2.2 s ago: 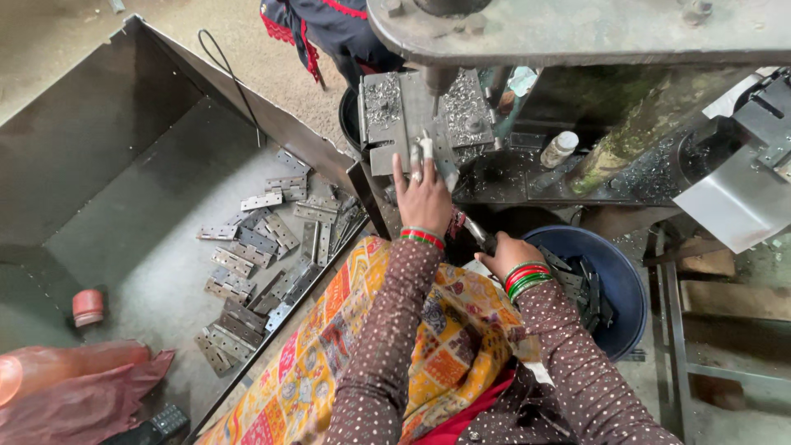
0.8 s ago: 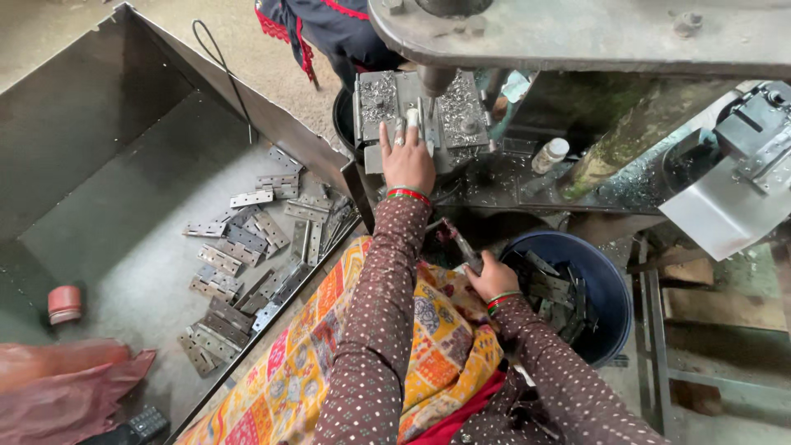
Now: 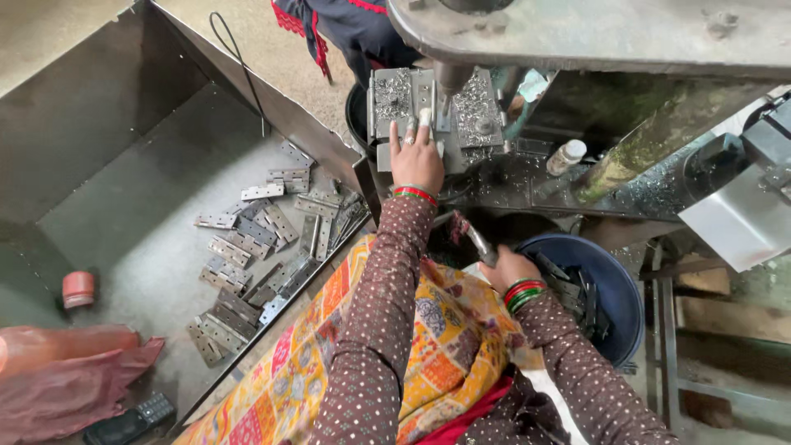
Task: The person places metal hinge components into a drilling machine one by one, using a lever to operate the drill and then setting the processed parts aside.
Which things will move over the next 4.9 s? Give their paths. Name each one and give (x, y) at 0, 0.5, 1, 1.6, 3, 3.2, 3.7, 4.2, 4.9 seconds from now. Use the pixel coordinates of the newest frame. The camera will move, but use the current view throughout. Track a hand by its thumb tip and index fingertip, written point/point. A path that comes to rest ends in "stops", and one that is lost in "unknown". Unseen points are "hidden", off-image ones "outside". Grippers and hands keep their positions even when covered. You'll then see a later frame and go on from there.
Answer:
steel butt hinge with holes: (224, 328) (224, 328) (224, 328) (202, 336) (431, 159) (430, 149) (432, 155) (407, 155) (424, 139)
left hand: (430, 147)/(431, 151) (414, 185)/(413, 173) (228, 310)/(214, 297) (225, 318)/(227, 321) (438, 177)/(430, 182) (431, 166)/(429, 176) (447, 180)/(442, 155) (433, 193)/(425, 158) (434, 160)/(427, 153)
right hand: (479, 264)/(497, 255) (473, 275)/(494, 264) (488, 270)/(514, 262) (488, 269)/(515, 253) (477, 265)/(502, 257) (476, 263)/(501, 255) (476, 263)/(500, 256) (477, 259)/(501, 251) (476, 268)/(498, 262)

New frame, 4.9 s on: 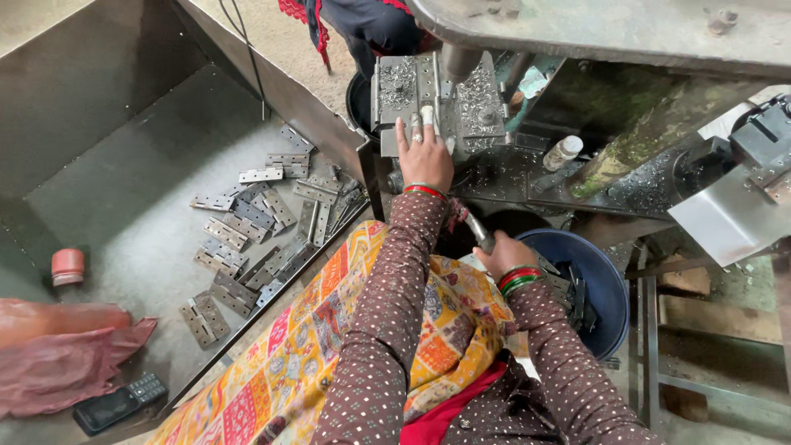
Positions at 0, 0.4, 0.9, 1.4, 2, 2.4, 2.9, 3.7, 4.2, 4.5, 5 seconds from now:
metal drill lever with dark grip: (480, 232) (479, 233) (481, 232) (479, 235) (480, 236) (477, 230) (477, 230) (474, 245) stops
steel butt hinge with holes: (434, 78) (435, 74) (437, 60) hidden hidden hidden hidden hidden hidden hidden hidden
steel butt hinge with holes: (433, 121) (433, 119) (437, 104) (436, 90) (434, 93) (453, 157) (427, 127) (435, 121) (435, 104) (433, 102) (433, 92)
left hand: (439, 145)/(433, 138) (435, 146)/(434, 144) (438, 142)/(435, 143) (431, 130)/(430, 134) (434, 139)/(433, 143) (440, 166)/(439, 158) (419, 144)/(414, 135) (434, 149)/(429, 143) (431, 140)/(427, 137) (430, 137)/(427, 139) (429, 132)/(428, 136)

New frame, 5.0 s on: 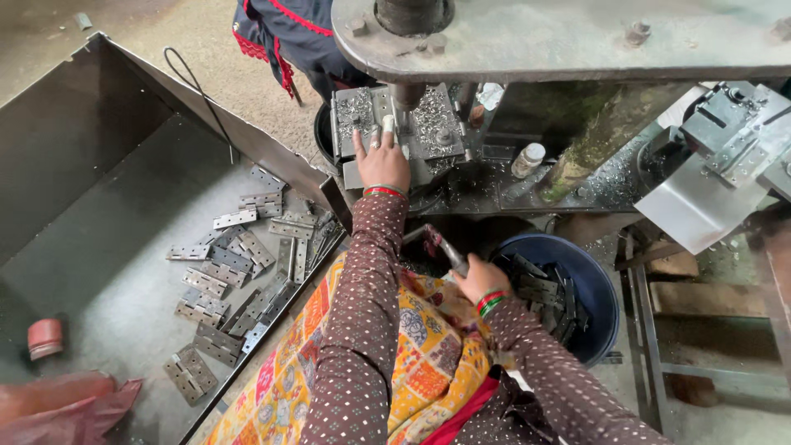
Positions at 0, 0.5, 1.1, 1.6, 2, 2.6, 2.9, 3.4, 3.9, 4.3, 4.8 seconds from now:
metal drill lever with dark grip: (452, 255) (466, 258) (471, 256) (466, 251) (461, 240) (453, 247) (459, 243) (456, 245) (454, 236) (454, 242) (455, 247)
steel butt hinge with holes: (393, 115) (395, 125) (395, 125) (395, 125) (395, 125) (395, 125) (389, 97) (388, 89) hidden hidden hidden
steel butt hinge with holes: (190, 375) (190, 375) (178, 379) (207, 334) (390, 170) (387, 138) (391, 138) (389, 126) (390, 115) stops
left hand: (396, 152)/(396, 155) (278, 267)/(271, 250) (187, 359)/(180, 353) (223, 323)/(227, 314) (413, 189)/(412, 174) (397, 161)/(394, 158) (401, 156)/(397, 152) (399, 150)/(399, 147) (395, 148)/(394, 151) (396, 143)/(395, 149) (399, 151)/(397, 154)
right hand: (452, 273)/(471, 263) (464, 282)/(487, 278) (468, 279)/(491, 278) (462, 275)/(487, 267) (458, 262)/(483, 246) (451, 264)/(472, 253) (459, 265)/(481, 258) (456, 267)/(475, 259) (454, 256)/(474, 248) (453, 255)/(472, 250) (451, 262)/(469, 257)

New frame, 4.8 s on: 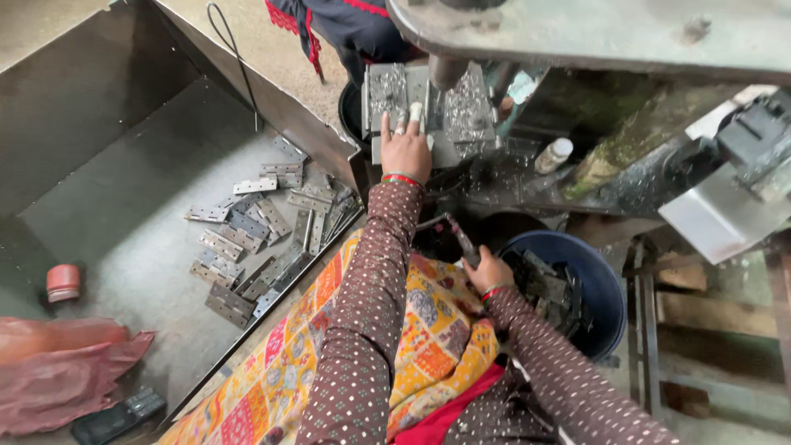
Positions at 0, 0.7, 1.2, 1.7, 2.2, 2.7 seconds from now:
steel butt hinge with holes: (424, 101) (420, 103) (435, 143) (425, 146) (419, 136) (425, 122)
left hand: (422, 143)/(419, 146) (424, 143)/(422, 145) (439, 152)/(434, 148) (422, 173)/(416, 154) (420, 157)/(416, 149) (422, 147)/(421, 139)

